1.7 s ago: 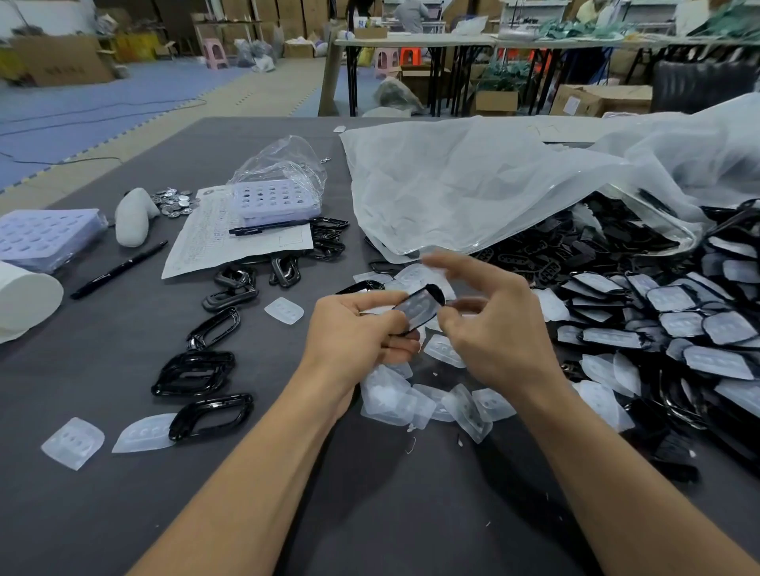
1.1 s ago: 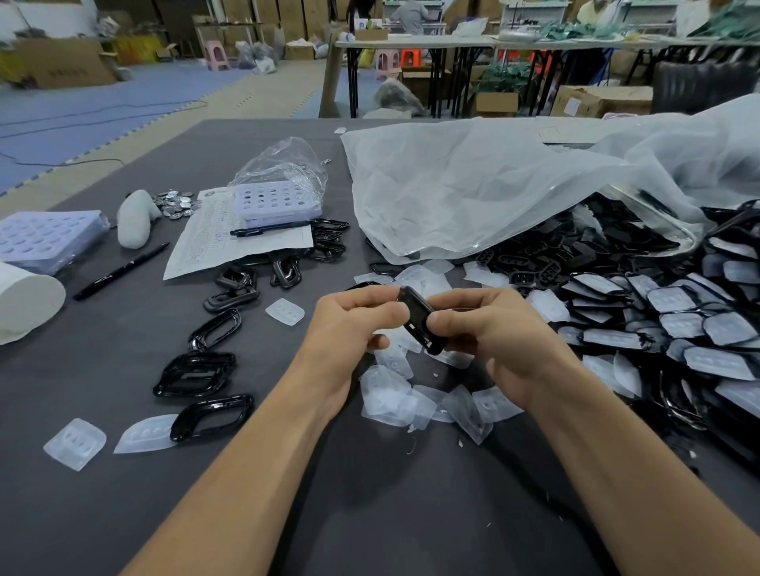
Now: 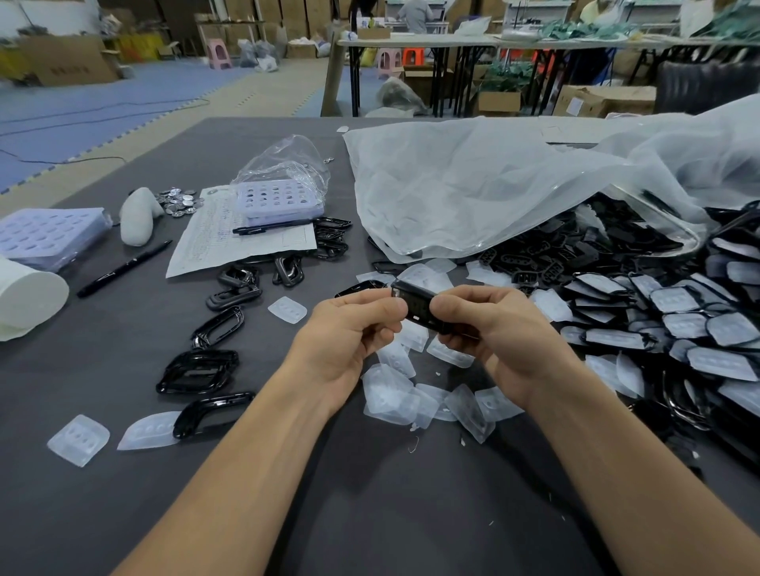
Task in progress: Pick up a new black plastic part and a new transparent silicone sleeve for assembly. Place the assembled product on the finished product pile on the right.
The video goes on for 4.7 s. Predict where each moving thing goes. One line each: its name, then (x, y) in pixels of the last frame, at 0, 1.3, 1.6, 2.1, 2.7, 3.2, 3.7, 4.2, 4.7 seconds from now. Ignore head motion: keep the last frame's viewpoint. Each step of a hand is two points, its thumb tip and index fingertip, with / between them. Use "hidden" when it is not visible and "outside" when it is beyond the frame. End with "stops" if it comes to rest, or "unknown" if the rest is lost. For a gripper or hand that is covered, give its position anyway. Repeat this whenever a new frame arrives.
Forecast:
black key fob shell with silicone cover: (425, 308) (602, 271) hidden hidden hidden hidden hidden hidden hidden
glossy black oval plastic frame: (198, 368) (198, 368) (198, 368) (198, 368) (198, 368) (243, 342) (284, 318) (372, 330) (389, 341)
small black plastic insert: hidden hidden hidden hidden hidden (430, 322) (414, 338) (401, 324) hidden
glossy black oval plastic frame: (218, 327) (218, 327) (218, 327) (218, 327) (218, 327) (231, 319) (241, 319) (251, 318) (251, 318)
left hand: (408, 312)/(403, 301) (411, 318)/(414, 302) (403, 316)/(407, 295) (409, 334)/(415, 311) (401, 326)/(410, 311) (206, 354)/(248, 339) (272, 313)/(294, 295) (363, 317)/(363, 298) (390, 320)/(397, 306)
right hand: (424, 308)/(427, 311) (609, 273)/(601, 268) (629, 302)/(619, 280) (504, 297)/(511, 303) (451, 313)/(434, 308) (437, 310)/(423, 316) (421, 329)/(419, 336) (418, 332)/(402, 313) (408, 344)/(393, 334)

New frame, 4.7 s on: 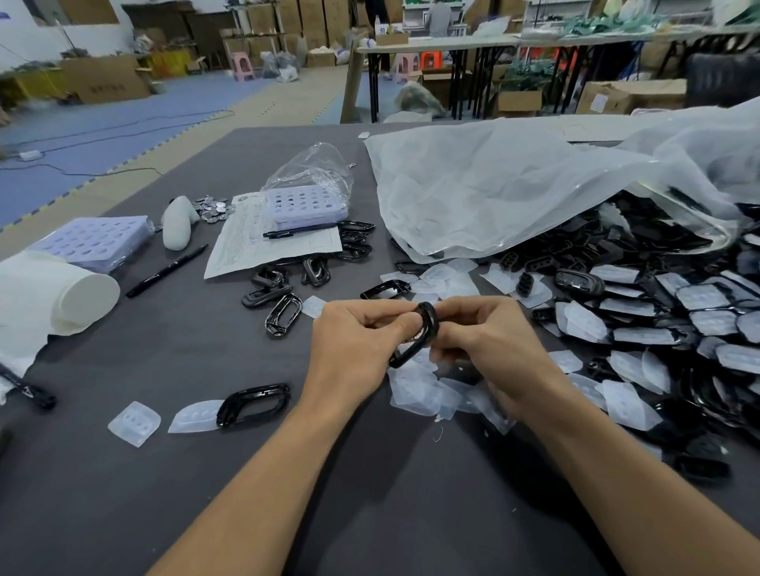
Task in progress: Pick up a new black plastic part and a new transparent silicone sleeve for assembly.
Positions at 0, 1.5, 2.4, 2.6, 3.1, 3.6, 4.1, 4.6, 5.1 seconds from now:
glossy black oval plastic frame: (414, 335) (410, 309) (419, 310) (421, 310) (416, 319) (438, 300) (378, 290) (384, 293) (388, 295)
small black plastic insert: hidden (444, 290) (422, 309) (422, 309) (416, 318) (436, 301) (378, 290) (385, 293) (389, 296)
left hand: (414, 317)/(421, 303) (409, 313)/(398, 285) (425, 312)/(413, 311) (425, 307)/(420, 312) (409, 314)/(410, 302) (433, 313)/(435, 298) (369, 285)/(379, 275) (375, 284)/(387, 276) (381, 285)/(392, 279)
right hand: (431, 340)/(417, 329) (444, 309)/(450, 306) (424, 323)/(417, 311) (427, 323)/(418, 309) (422, 333)/(422, 332) (433, 318)/(440, 324) (409, 347)/(424, 355) (420, 352)/(416, 362) (392, 378)/(410, 376)

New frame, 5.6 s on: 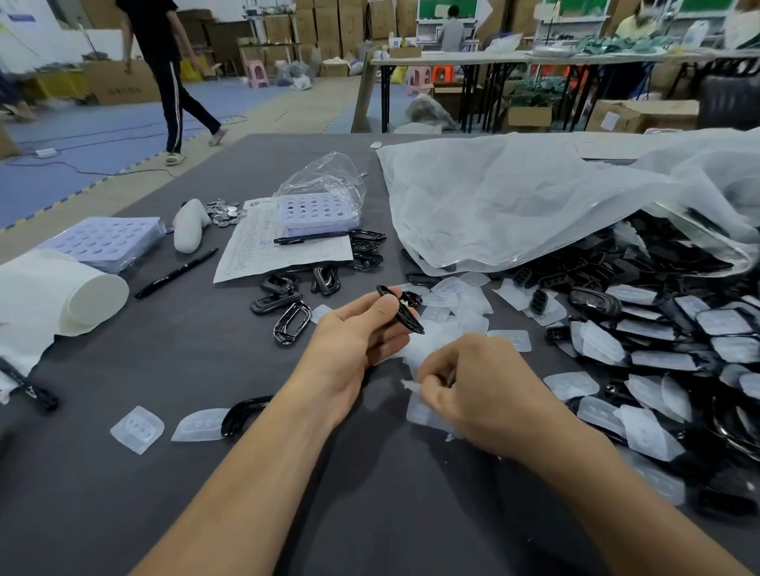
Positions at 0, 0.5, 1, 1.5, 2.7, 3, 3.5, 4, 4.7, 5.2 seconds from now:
right hand: (427, 376)/(421, 393) (430, 375)/(422, 388) (412, 399)/(429, 419) (431, 414)/(406, 409) (411, 399)/(416, 409) (414, 401)/(412, 407) (412, 394)/(418, 412) (410, 418)/(431, 401) (402, 388)/(408, 400) (429, 366)/(440, 374)

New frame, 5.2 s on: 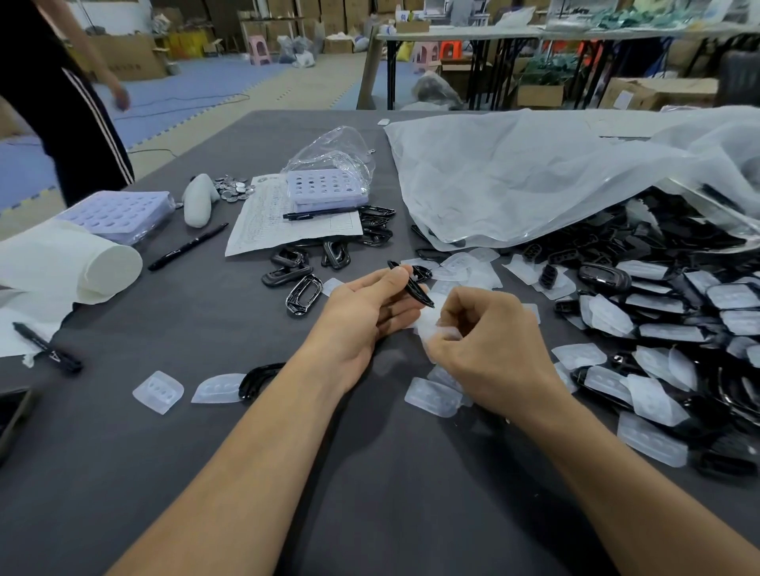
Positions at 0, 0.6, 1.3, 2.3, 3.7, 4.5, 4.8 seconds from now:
glossy black oval plastic frame: (411, 285) (411, 285) (413, 285) (420, 297) (446, 318) (439, 320) (430, 310)
small black plastic insert: (411, 285) (411, 285) (413, 285) (420, 297) (449, 313) (453, 306) (465, 288)
left hand: (403, 273)/(417, 276) (403, 274)/(416, 275) (406, 275)/(418, 271) (409, 305)/(421, 279) (438, 322)/(455, 292) (431, 312)/(450, 293) (424, 302)/(435, 286)
right hand: (439, 334)/(450, 341) (467, 315)/(453, 323) (439, 320)/(466, 332) (488, 332)/(470, 311) (449, 307)/(472, 274) (452, 303)/(457, 280) (463, 289)/(472, 285)

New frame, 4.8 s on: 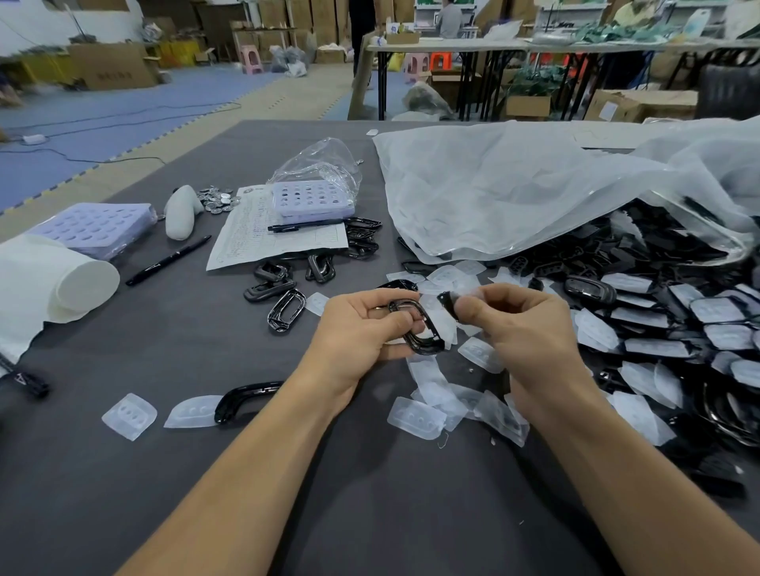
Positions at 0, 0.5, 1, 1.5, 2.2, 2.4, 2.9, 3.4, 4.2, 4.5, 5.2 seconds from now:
glossy black oval plastic frame: (416, 327) (430, 323) (433, 324) (426, 320) (426, 325) (426, 327) (422, 327) (433, 335) (440, 338) (440, 339) (426, 323)
small black plastic insert: (450, 305) (433, 320) (433, 324) (430, 318) (426, 325) (426, 327) (422, 327) hidden hidden hidden hidden
translucent silicone sleeve: hidden (447, 305) (443, 305) (446, 305) (433, 307) (433, 311) (439, 332) (434, 333) (439, 337) (437, 334) (424, 321)
left hand: (410, 319)/(420, 302) (422, 335)/(435, 297) (431, 328)/(442, 302) (419, 330)/(433, 302) (422, 330)/(439, 314) (427, 325)/(437, 316) (418, 324)/(432, 311) (443, 321)/(448, 317) (430, 329)/(449, 330) (434, 347)/(451, 326) (415, 312)/(419, 306)
right hand: (448, 305)/(457, 302) (437, 312)/(445, 311) (435, 305)/(440, 316) (441, 304)/(445, 309) (430, 307)/(447, 330) (429, 309)/(444, 332) (427, 306)/(428, 300) (438, 319)/(438, 310) (436, 320)/(433, 319) (436, 307)/(443, 317) (435, 313)/(433, 324)

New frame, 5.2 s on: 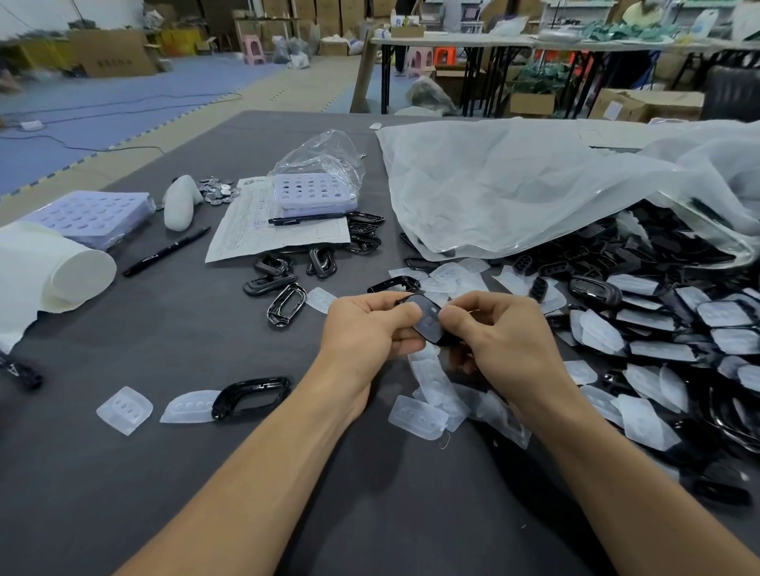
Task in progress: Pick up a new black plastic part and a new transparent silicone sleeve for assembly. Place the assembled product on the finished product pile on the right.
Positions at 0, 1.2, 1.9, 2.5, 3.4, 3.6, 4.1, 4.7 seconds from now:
glossy black oval plastic frame: (429, 321) (431, 328) (438, 321) (436, 325) (436, 336) (435, 335) (483, 332) hidden
translucent silicone sleeve: (427, 319) (431, 328) (435, 321) (432, 325) (436, 336) (434, 335) (479, 332) hidden
left hand: (418, 310)/(422, 304) (422, 316)/(432, 321) (417, 342)/(436, 314) (410, 333)/(433, 324) (416, 331)/(435, 328) (415, 329)/(433, 323) (447, 320)/(441, 302) (488, 337)/(486, 331)
right hand: (438, 312)/(437, 322) (438, 309)/(432, 319) (456, 325)/(437, 307) (446, 323)/(434, 311) (454, 329)/(427, 325) (443, 343)/(428, 325) (486, 353)/(476, 315) (623, 314)/(592, 288)

